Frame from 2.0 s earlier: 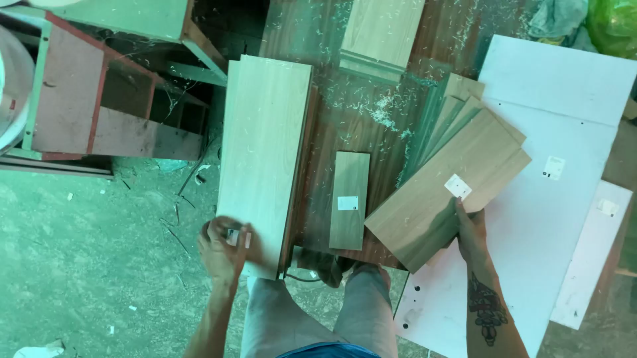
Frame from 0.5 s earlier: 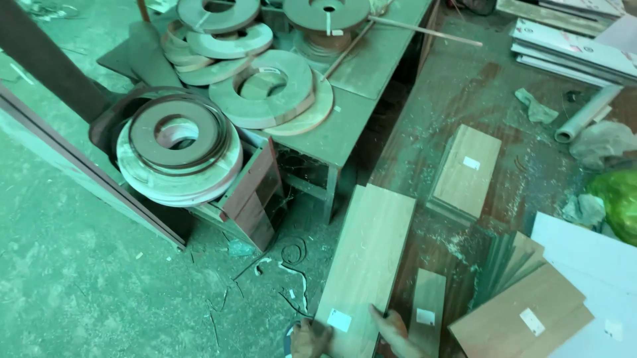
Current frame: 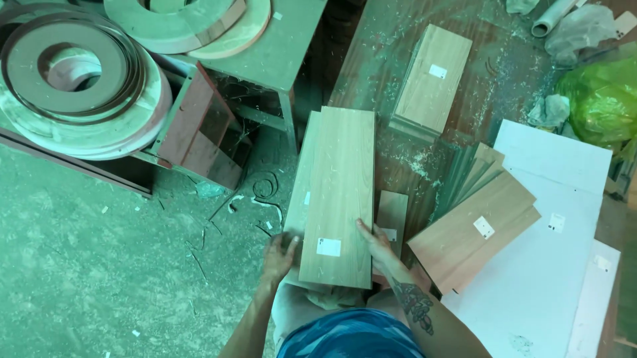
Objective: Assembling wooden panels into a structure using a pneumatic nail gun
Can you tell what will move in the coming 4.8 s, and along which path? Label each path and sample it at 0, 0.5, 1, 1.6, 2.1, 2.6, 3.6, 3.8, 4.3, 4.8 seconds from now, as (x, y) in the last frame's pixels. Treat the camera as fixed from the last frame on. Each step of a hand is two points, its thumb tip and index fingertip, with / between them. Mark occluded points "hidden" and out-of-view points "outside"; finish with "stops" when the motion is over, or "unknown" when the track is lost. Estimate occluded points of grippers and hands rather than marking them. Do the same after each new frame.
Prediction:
long wood-grain panel: (340, 197) (344, 199) (332, 199) (339, 202) (340, 206) (340, 208) (433, 318) (458, 347) outside outside
long wood-grain panel with pencil marks: (303, 184) (305, 185) (312, 179) hidden hidden hidden hidden hidden outside outside
short wood-grain panel: (473, 229) (473, 229) (473, 229) (476, 223) (467, 227) (480, 234) outside outside outside outside
short wood-grain panel: (520, 224) (520, 224) (520, 224) (520, 224) (521, 232) (550, 196) outside outside outside outside
left hand: (301, 242)/(287, 239) (296, 242)/(285, 238) (322, 238)/(304, 233) (334, 252)/(324, 248) (339, 255)/(331, 250) (328, 256)/(325, 248) unknown
right hand: (352, 216)/(364, 223) (354, 226)/(357, 233) (343, 237)/(356, 244) (471, 255)/(487, 277) (476, 256)/(477, 265) (483, 260)/(473, 256) outside outside outside outside

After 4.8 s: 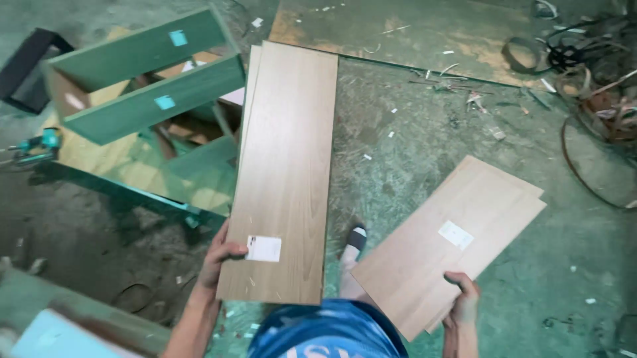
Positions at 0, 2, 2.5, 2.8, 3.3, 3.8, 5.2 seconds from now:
long wood-grain panel: (284, 171) outside outside outside outside outside (101, 56)
long wood-grain panel with pencil marks: (249, 109) hidden hidden outside outside outside (133, 58)
short wood-grain panel: (448, 247) hidden hidden hidden outside outside (81, 88)
short wood-grain panel: (518, 185) hidden hidden hidden outside outside (53, 92)
left hand: (237, 249)/(245, 215) outside outside outside outside outside (89, 36)/(102, 41)

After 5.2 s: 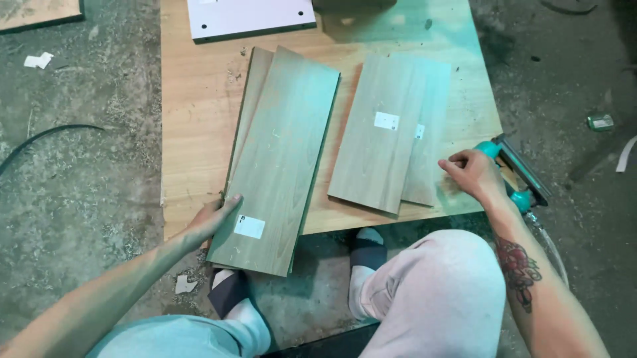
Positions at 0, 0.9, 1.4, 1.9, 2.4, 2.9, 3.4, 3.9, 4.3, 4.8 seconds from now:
long wood-grain panel: (279, 159) (287, 182) (287, 182) (287, 182) (287, 182) (287, 182) (283, 180) (292, 192) (294, 194) (317, 187)
long wood-grain panel with pencil marks: (249, 109) (251, 118) (253, 123) (253, 123) (253, 123) (253, 123) (253, 123) (253, 154) (256, 163) (266, 168)
left hand: (245, 198)/(234, 208) (250, 180)/(288, 148) (182, 325)/(183, 298) (272, 326)/(271, 283) (296, 207)/(289, 179) (255, 209)/(228, 195) (252, 215)/(228, 203) (264, 219)/(257, 220) (254, 227)/(220, 224) (258, 246)/(222, 239)
right hand: (443, 170)/(451, 168) (366, 188)/(361, 165) (357, 193)/(359, 166) (402, 177)/(400, 165) (446, 189)/(450, 173) (321, 219)/(326, 213) (300, 218)/(310, 215) (302, 221)/(314, 213) (309, 218)/(322, 214) (334, 209)/(346, 206)

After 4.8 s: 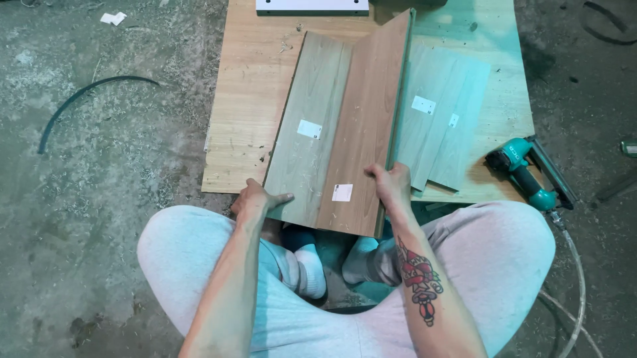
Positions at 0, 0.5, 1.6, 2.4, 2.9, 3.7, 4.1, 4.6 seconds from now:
long wood-grain panel: (366, 127) (380, 117) (423, 106) (419, 107) (378, 107) (383, 114) (387, 118) (389, 114)
long wood-grain panel with pencil marks: (309, 127) (351, 115) (277, 105) (279, 104) stops
short wood-grain panel: (423, 114) (423, 114) (423, 114) (423, 114) (423, 114) (423, 114) (423, 114) (458, 120)
left hand: (289, 198)/(256, 189) (345, 183)/(335, 173) (275, 131)/(269, 132) (281, 132)/(273, 124) (291, 131)/(271, 117) (327, 152)/(321, 122) (378, 235)/(364, 166) (385, 226)/(372, 187)
right hand: (367, 171)/(377, 173) (370, 164)/(378, 167) (419, 134)/(427, 130) (415, 138)/(419, 137) (372, 143)/(381, 134) (375, 140)/(403, 127) (500, 123)/(503, 121) (449, 172)/(485, 172)

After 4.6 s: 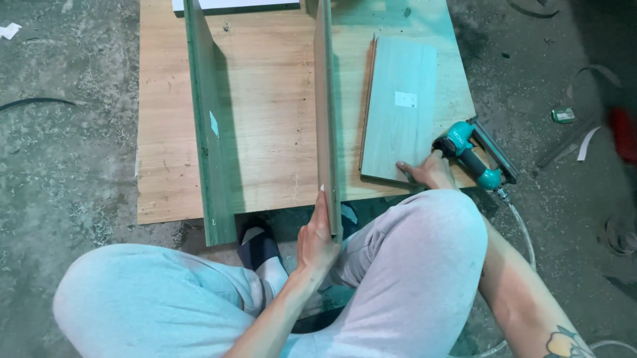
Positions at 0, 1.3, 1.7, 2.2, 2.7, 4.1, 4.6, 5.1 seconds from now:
long wood-grain panel: (326, 114) (384, 66) (391, 61) (388, 69) stops
long wood-grain panel with pencil marks: (207, 121) (207, 121) (207, 121) (207, 121) (270, 141) (213, 116) (227, 145) (227, 145)
short wood-grain panel: (400, 109) (477, 146) outside outside outside (320, 216) (326, 209) (430, 177)
left hand: (339, 230)/(322, 192) (397, 164)/(378, 129) (400, 166)/(381, 131) (358, 180)/(362, 133) (316, 251)/(327, 198) (250, 161)/(213, 133) (328, 164)/(320, 139) (370, 183)/(427, 144)
right hand: (398, 163)/(433, 158) (496, 229)/(489, 228) (620, 229)/(613, 245) outside (579, 247)/(575, 231) (344, 298)/(336, 289) (306, 317)/(312, 307) (457, 236)/(488, 202)

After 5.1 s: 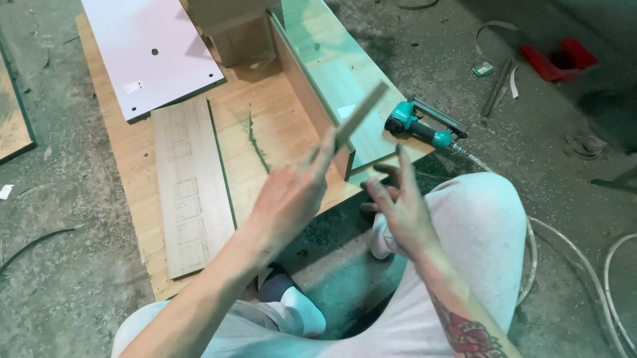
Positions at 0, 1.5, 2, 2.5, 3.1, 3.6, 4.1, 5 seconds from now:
long wood-grain panel with pencil marks: (193, 187) (160, 184) (162, 191) stops
short wood-grain panel: (333, 144) (285, 211) (271, 207) (267, 212) (265, 210) (264, 203) (266, 205) (270, 200)
left hand: (307, 171)/(330, 125) (193, 241)/(194, 223) (269, 186)/(260, 161) (324, 176)/(332, 168) (325, 182)/(326, 169) (325, 180)/(325, 169) (325, 179)/(324, 168) (351, 160)/(348, 146)
right hand: (369, 175)/(399, 148) (350, 168)/(365, 165) (341, 153)/(365, 160) (337, 160)/(358, 156) (344, 180)/(356, 161) (342, 177)/(353, 164) (340, 180)/(350, 170) (345, 185)/(348, 172)

